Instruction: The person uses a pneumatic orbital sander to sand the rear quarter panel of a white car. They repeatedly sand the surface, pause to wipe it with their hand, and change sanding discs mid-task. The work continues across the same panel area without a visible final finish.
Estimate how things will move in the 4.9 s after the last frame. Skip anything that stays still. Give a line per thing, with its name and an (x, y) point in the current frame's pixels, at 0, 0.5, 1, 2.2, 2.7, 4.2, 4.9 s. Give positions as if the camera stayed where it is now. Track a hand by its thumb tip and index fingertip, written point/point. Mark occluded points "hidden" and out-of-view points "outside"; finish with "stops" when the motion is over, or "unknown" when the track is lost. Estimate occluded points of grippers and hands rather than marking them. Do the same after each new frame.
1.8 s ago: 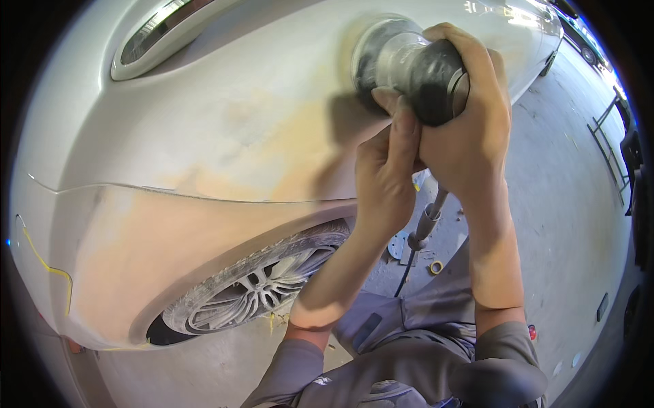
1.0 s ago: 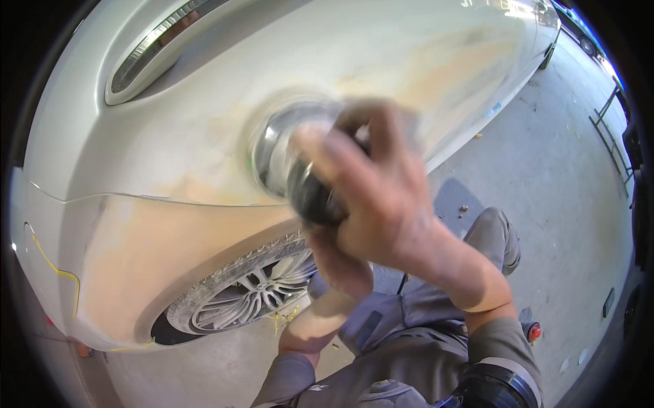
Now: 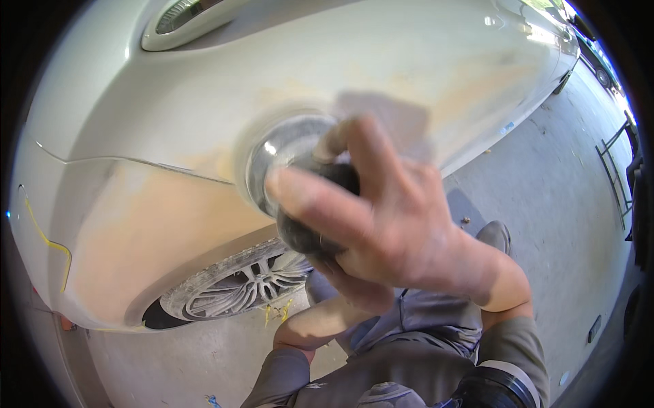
pneumatic orbital sander: (305, 187) (301, 191) (294, 148) (372, 129) (356, 148) (400, 176) (389, 181)
left hand: (342, 236)/(352, 216) (342, 235)/(354, 215) (329, 225)/(336, 202) outside outside outside outside
right hand: (324, 240)/(281, 202) (326, 228)/(268, 189) (333, 192)/(275, 140) (369, 159)/(377, 102) (357, 168)/(389, 125) (374, 196)/(397, 167) (365, 195)/(405, 169)

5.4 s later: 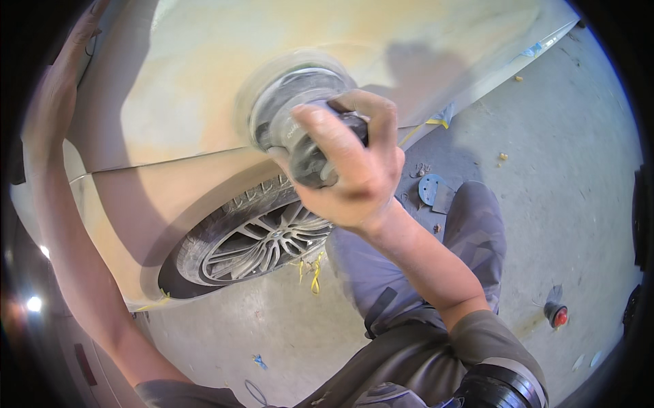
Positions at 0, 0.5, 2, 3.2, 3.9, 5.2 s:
pneumatic orbital sander: (307, 124) (437, 77) outside (264, 12) (287, 12) (307, 93)
right hand: (302, 154)/(303, 110) (410, 77)/(454, 58) (291, 15)/outside (268, 44)/outside (318, 55)/outside (321, 103)/(285, 71)

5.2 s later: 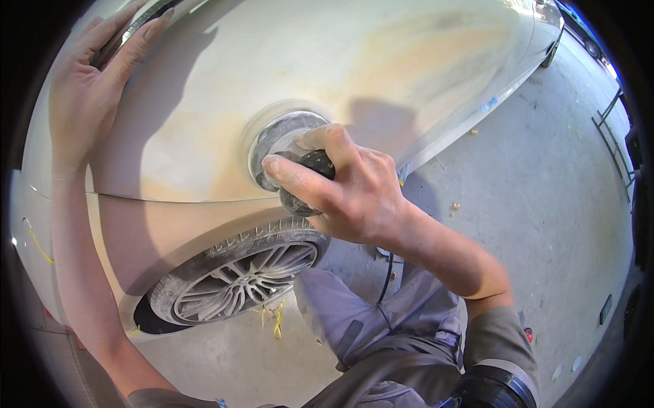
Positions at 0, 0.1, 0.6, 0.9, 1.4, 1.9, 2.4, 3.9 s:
pneumatic orbital sander: (296, 163) (307, 138) (360, 63) (367, 62) (251, 129) (237, 144) (365, 64) (300, 178)
left hand: (133, 45)/(141, 17) (136, 43)/(142, 15) (166, 12)/(169, 5) (168, 3)/(173, 2) (160, 4)/outside (165, 3)/(169, 21) outside/(172, 6) (91, 49)/(104, 24)
right hand: (304, 171)/(284, 145) (313, 150)/(300, 116) (340, 85)/(351, 29) (347, 80)/(369, 26) (268, 140)/(224, 88) (247, 164)/(207, 114) (350, 85)/(364, 25) (292, 213)/(266, 193)

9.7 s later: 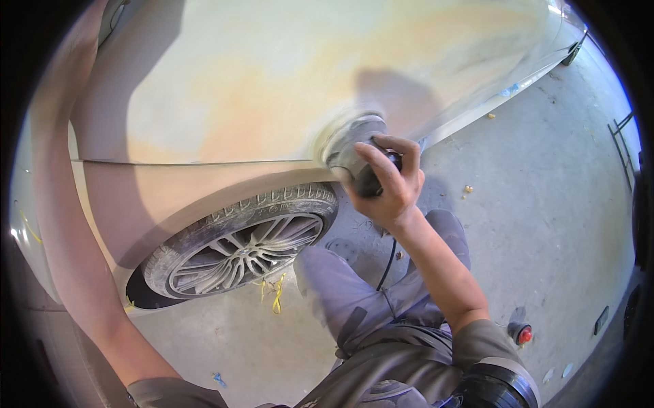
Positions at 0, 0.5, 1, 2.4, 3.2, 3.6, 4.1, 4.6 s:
pneumatic orbital sander: (360, 155) (406, 66) (301, 66) (489, 40) (536, 25) (533, 23) (507, 22) (538, 26)
right hand: (345, 165)/(354, 144) (375, 73)/(415, 34) (306, 99)/(290, 30) (487, 56)/(495, 36) (527, 24)/(543, 17) (525, 23)/(542, 18) (500, 34)/(509, 12) (528, 21)/(540, 15)

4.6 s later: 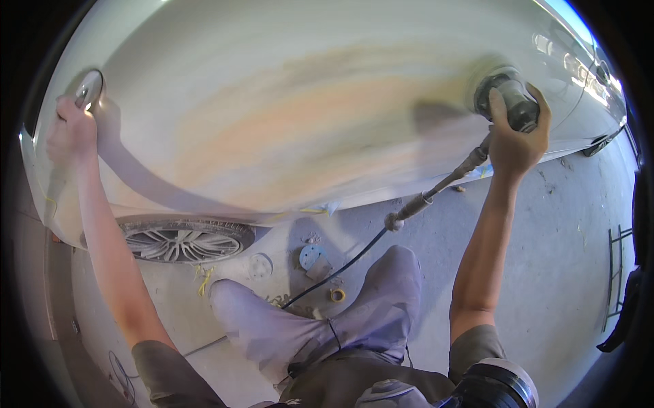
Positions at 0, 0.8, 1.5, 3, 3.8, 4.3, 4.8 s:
pneumatic orbital sander: (508, 100) (304, 154) (448, 120) (419, 214) (397, 236) (391, 225) (387, 226)
right hand: (490, 90)/(520, 84) (285, 157)/(299, 140) (429, 115)/(467, 107) (414, 217)/(434, 207) (415, 243)/(404, 211) (407, 224)/(397, 204) (403, 228)/(393, 206)

